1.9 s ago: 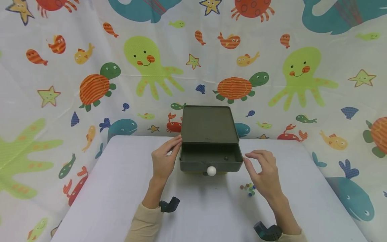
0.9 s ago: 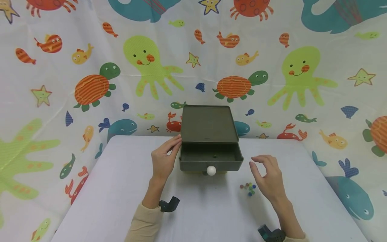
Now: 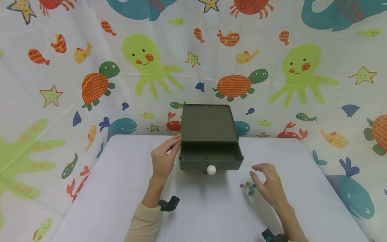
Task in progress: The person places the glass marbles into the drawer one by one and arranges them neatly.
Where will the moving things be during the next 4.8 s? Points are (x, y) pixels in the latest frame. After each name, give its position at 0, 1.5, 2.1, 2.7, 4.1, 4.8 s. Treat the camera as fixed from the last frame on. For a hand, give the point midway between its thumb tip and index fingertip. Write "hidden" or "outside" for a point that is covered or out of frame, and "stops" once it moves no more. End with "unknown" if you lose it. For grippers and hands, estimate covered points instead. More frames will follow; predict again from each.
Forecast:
reddish-brown glass marble: (242, 186) (242, 186) (242, 184) (242, 185) (243, 181) (246, 178)
right hand: (249, 171) (241, 184) (240, 187) (240, 188) (241, 183) (243, 179)

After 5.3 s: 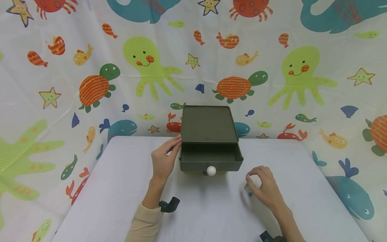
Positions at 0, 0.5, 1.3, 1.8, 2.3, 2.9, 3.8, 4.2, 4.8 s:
reddish-brown glass marble: (248, 176) (249, 173) (249, 169) (250, 166) (248, 163) (241, 159) (238, 156) hidden hidden
right hand: (245, 177) (246, 175) (246, 171) (247, 169) (244, 165) (237, 161) (235, 159) (236, 159) (239, 160)

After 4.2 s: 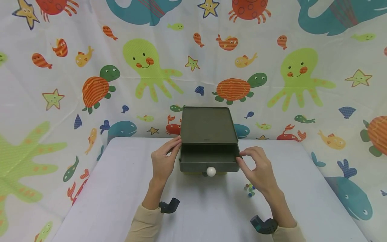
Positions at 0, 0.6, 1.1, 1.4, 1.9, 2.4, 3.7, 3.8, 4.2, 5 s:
right hand: (236, 158) (239, 159) (241, 160) (243, 161) (244, 164) (245, 166) (249, 172) (249, 172) (250, 174) (250, 178)

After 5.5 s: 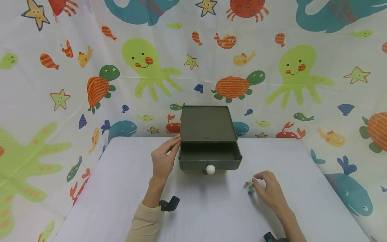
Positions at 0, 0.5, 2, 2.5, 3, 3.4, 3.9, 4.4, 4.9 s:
dark blue glass marble: hidden hidden (253, 184) (253, 184) (254, 184) (255, 182) (256, 179) (255, 176) (254, 176)

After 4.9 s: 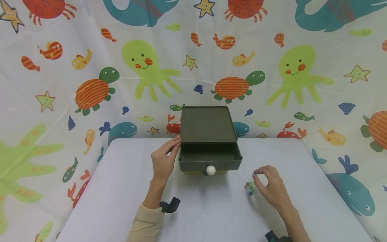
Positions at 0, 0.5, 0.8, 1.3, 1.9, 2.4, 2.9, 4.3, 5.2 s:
dark blue glass marble: (255, 174) (254, 171) (254, 169) (253, 165) (250, 160) (246, 157) (239, 155) (232, 152) hidden
right hand: (252, 175) (251, 172) (251, 171) (250, 167) (246, 162) (242, 159) (236, 158) (230, 155) (233, 155)

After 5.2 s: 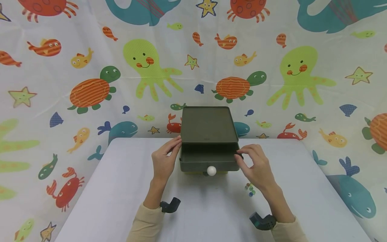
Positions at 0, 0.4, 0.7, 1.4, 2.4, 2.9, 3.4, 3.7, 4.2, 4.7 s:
right hand: (234, 156) (238, 157) (241, 158) (246, 162) (251, 170) (256, 176) (256, 179) (256, 182) (255, 186) (253, 188)

